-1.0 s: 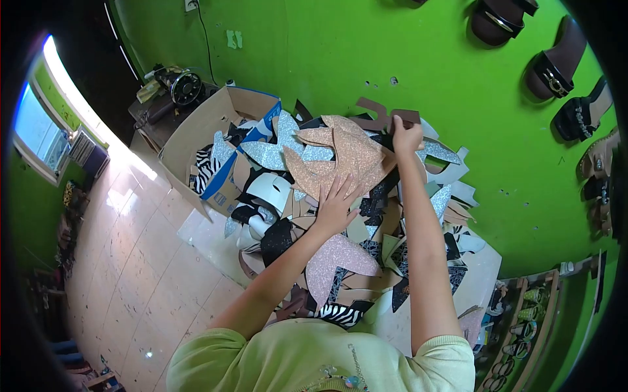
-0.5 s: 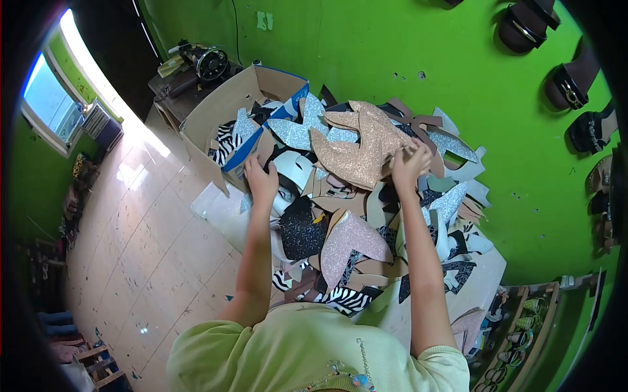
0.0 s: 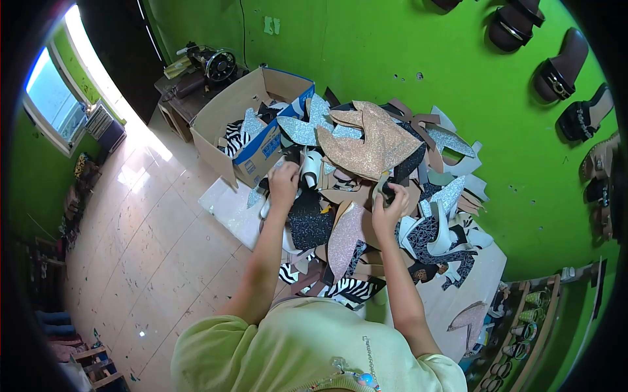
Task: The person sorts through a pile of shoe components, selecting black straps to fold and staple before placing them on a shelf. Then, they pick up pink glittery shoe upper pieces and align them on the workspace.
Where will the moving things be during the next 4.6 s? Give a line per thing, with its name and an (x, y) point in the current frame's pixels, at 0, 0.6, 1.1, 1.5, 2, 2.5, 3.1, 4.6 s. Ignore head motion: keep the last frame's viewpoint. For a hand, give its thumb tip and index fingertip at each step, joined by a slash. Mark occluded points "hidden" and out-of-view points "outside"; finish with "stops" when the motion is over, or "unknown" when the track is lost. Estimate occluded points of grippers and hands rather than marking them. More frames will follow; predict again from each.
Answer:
stack of pink glitter uppers: (349, 233) (347, 231) (350, 236) (362, 230) (358, 237) (351, 245) (351, 245) (353, 240)
pink glitter upper: hidden (281, 184) (294, 192) (381, 234) (368, 219) (277, 179) (312, 192) hidden
black strap piece: hidden (285, 164) (322, 173) (402, 227) (393, 213) (380, 203) (352, 158) (354, 155)
black glitter upper: (310, 221) (310, 221) (310, 221) (310, 221) (310, 221) (310, 221) (310, 221) (297, 222)
olive green curved strap: (381, 188) (379, 196) (383, 201) stops
left hand: (299, 175)/(296, 170) (293, 201)/(296, 201) (314, 233)/(316, 230) (364, 286)/(366, 286) (356, 251)/(353, 232) (271, 204)/(270, 195) (292, 211)/(288, 197) (270, 216)/(254, 205)
right hand: (380, 196)/(390, 185) (378, 208)/(381, 203) (384, 217)/(378, 214) (388, 236)/(382, 222) (380, 224)/(381, 212) (387, 208)/(390, 206) (345, 187)/(365, 157) (366, 219)/(372, 214)

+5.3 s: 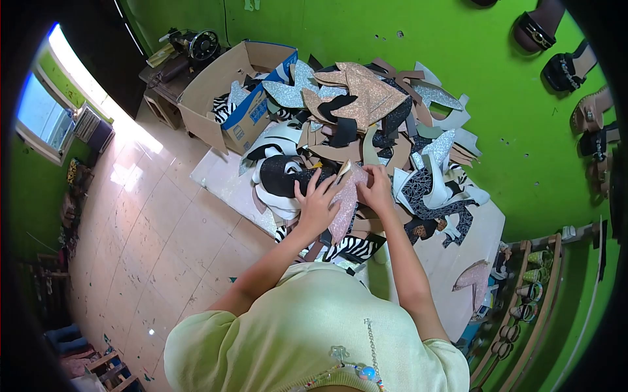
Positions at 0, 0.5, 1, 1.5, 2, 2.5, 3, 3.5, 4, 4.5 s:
stack of pink glitter uppers: (348, 194) (350, 202) (365, 197) (371, 199) (376, 191) (389, 194) (416, 199) (432, 225) (447, 257) (437, 271)
stack of gold glitter uppers: (367, 96) (367, 96) (367, 96) (359, 77) (294, 69) (287, 74) stops
white curved upper: hidden hidden hidden (324, 105) (286, 108) (289, 119) stops
pink glitter upper: hidden hidden hidden hidden hidden hidden (380, 102) (397, 111) (467, 178) (447, 288)
left hand: (338, 203)/(342, 191) (344, 206)/(347, 196) (345, 146)/(340, 121) (320, 88)/(311, 91) (271, 105)/(256, 97) (380, 139)/(387, 130) (375, 111)/(371, 95) (389, 111)/(388, 109) (463, 166)/(459, 161) (462, 260)/(451, 256)
right hand: (359, 184)/(366, 168) (370, 187)/(377, 180) (387, 187)/(387, 179) (394, 193)/(395, 185) (397, 187)/(398, 180) (414, 192)/(417, 186) (435, 206)/(440, 201) (447, 238)/(452, 232) (461, 259)/(469, 256) (429, 295)/(446, 285)

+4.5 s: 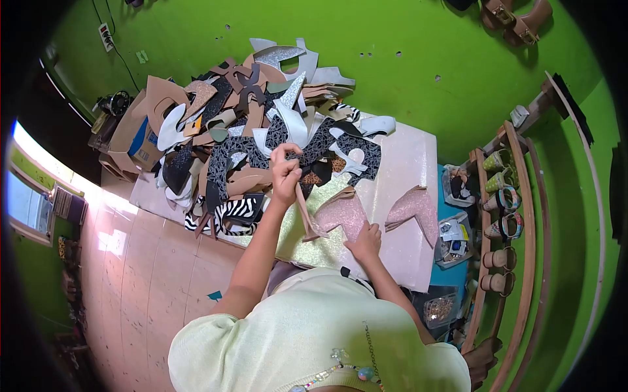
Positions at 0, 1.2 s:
pink glitter upper: (305, 212) (351, 203)
left hand: (302, 173)/(293, 175) (344, 202)/(346, 198)
right hand: (348, 242)/(366, 224) (366, 217)/(370, 211)

